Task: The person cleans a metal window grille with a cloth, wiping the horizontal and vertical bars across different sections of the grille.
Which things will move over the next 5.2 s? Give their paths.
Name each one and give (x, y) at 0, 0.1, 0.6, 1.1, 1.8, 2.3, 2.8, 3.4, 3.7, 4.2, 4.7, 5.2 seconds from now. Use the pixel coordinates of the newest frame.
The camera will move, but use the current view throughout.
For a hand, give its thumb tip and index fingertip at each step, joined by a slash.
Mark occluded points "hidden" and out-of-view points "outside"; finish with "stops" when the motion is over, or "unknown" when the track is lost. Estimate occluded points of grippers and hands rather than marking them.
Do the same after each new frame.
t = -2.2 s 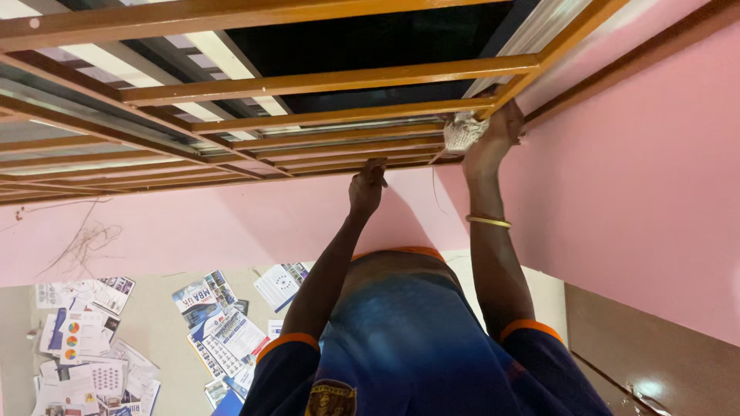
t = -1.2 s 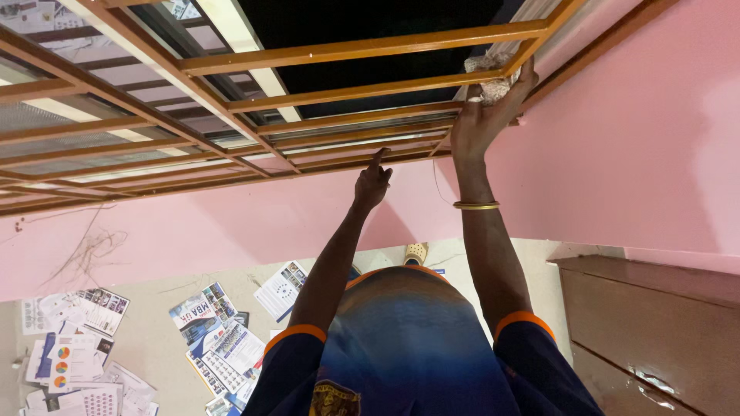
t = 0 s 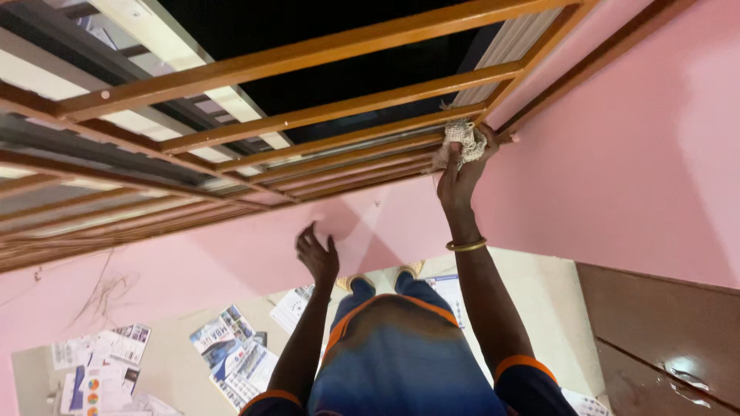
off-white cleaning cloth: (465, 141) (452, 147) (450, 150) (445, 151) (449, 150) (442, 174) (442, 174) (458, 181) (433, 184) (456, 182) (451, 178) (432, 193)
left hand: (332, 238)/(313, 222) (316, 244)/(284, 235) (324, 247)/(276, 238) (323, 248)/(275, 240) (329, 245)/(281, 235) (331, 246)/(282, 238) (331, 248)/(283, 239) stops
right hand: (453, 145)/(481, 124) (443, 153)/(473, 130) (440, 152)/(472, 126) (437, 150)/(468, 127) (449, 152)/(468, 118) (450, 155)/(458, 145) (449, 150)/(451, 144) (467, 176)/(482, 170) (447, 176)/(455, 172) (466, 174)/(470, 172) (454, 171)/(469, 159) (448, 183)/(455, 169)

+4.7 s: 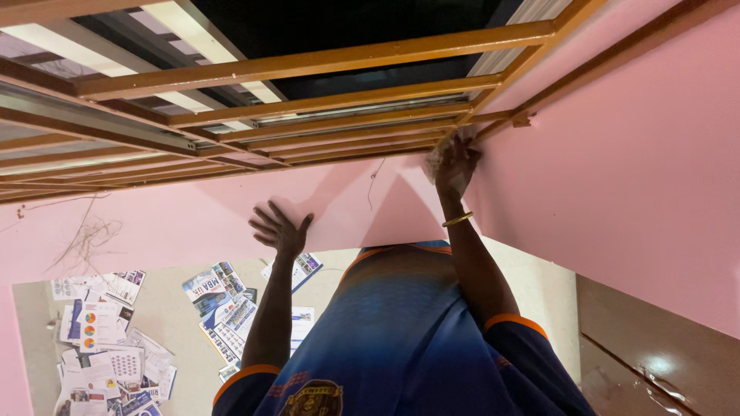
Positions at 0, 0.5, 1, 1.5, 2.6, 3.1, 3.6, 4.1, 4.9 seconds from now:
off-white cleaning cloth: (444, 154) (423, 167) (435, 167) (426, 169) (487, 142) (463, 150) (454, 142) (580, 83) (574, 92)
right hand: (447, 147)/(465, 137) (440, 159)/(451, 145) (442, 156)/(450, 141) (429, 156)/(440, 147) (484, 140)/(515, 135) (468, 146)/(490, 144) (463, 137)/(478, 136) (532, 90)/(597, 85) (520, 116)/(570, 93)

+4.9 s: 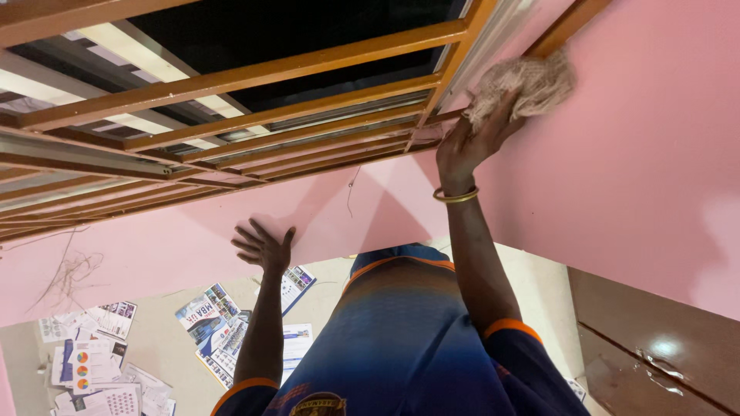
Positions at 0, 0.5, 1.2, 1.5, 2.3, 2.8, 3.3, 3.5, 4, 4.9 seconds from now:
off-white cleaning cloth: (523, 87) (528, 78) (455, 107) (444, 144) (458, 115) (420, 145) (379, 128) (379, 125) (377, 117) (416, 119)
right hand: (474, 116)/(518, 89) (472, 108)/(523, 87) (430, 141)/(443, 105) (453, 156)/(459, 132) (437, 142)/(457, 119) (410, 160)/(418, 135) (367, 153)/(368, 127) (364, 158)/(363, 129) (361, 156)/(359, 119) (470, 21)/(453, 4)

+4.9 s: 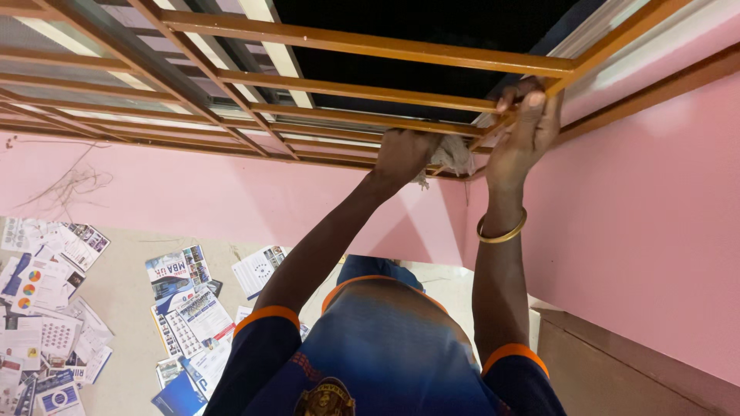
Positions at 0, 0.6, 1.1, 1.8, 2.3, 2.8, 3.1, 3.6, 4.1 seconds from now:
off-white cleaning cloth: (451, 154) (465, 160) (391, 150) (421, 151) (368, 146) (344, 148) (384, 155) (330, 149) (421, 171)
left hand: (439, 134)/(439, 121) (468, 130)/(459, 122) (388, 130)/(374, 135) (422, 136)/(414, 122) (361, 126)/(355, 128) (334, 129)/(330, 130) (378, 136)/(373, 125) (324, 132)/(317, 129) (423, 149)/(415, 149)
right hand: (542, 88)/(529, 68) (531, 95)/(509, 96) (533, 102)/(510, 101) (527, 93)/(507, 90) (519, 88)/(500, 89) (517, 97)/(499, 99) (521, 108)/(502, 109) (528, 111)/(512, 108) (524, 106)/(518, 113)

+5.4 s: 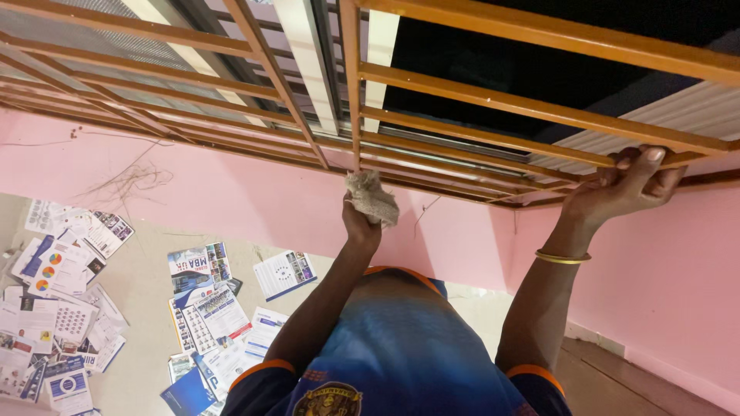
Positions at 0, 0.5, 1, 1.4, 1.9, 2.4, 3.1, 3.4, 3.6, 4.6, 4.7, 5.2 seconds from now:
off-white cleaning cloth: (372, 198) (430, 170) (406, 159) (402, 163) (345, 159) (483, 173) (369, 157) (473, 177) (496, 185) (360, 170) (370, 168) (463, 191)
left hand: (351, 192)/(363, 180) (412, 164)/(417, 153) (392, 153)/(397, 158) (388, 157)/(390, 175) (347, 170)/(363, 161) (480, 171)/(489, 174) (358, 176)/(373, 163) (464, 187)/(473, 184) (496, 187)/(503, 192) (343, 246)/(319, 217) stops
right hand: (653, 155)/(643, 158) (658, 153)/(646, 156) (638, 154)/(631, 148) (403, 207)/(413, 184) (360, 159)/(360, 132) (488, 188)/(511, 161) (379, 166)/(381, 143) (480, 187)/(488, 162) (504, 195)/(513, 169) (356, 177)/(363, 149) (371, 177)/(381, 157) (441, 175)/(454, 166)

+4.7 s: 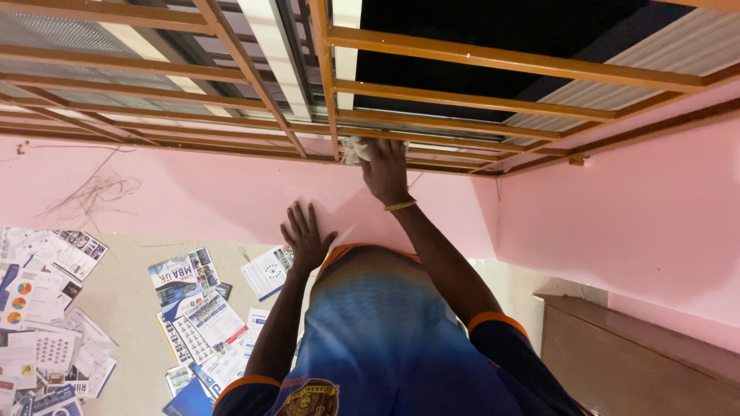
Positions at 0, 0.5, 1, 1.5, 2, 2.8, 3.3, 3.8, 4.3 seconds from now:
off-white cleaning cloth: (357, 149) (453, 162) (352, 148) (470, 162) (348, 147) (390, 149) (451, 154) (373, 147) (457, 157)
right hand: (360, 159)/(367, 137) (429, 149)/(441, 139) (351, 151)/(356, 127) (454, 143)/(463, 133) (347, 154)/(347, 127) (376, 158)/(382, 136) (442, 157)/(448, 136) (365, 158)/(373, 134) (444, 148)/(452, 135)

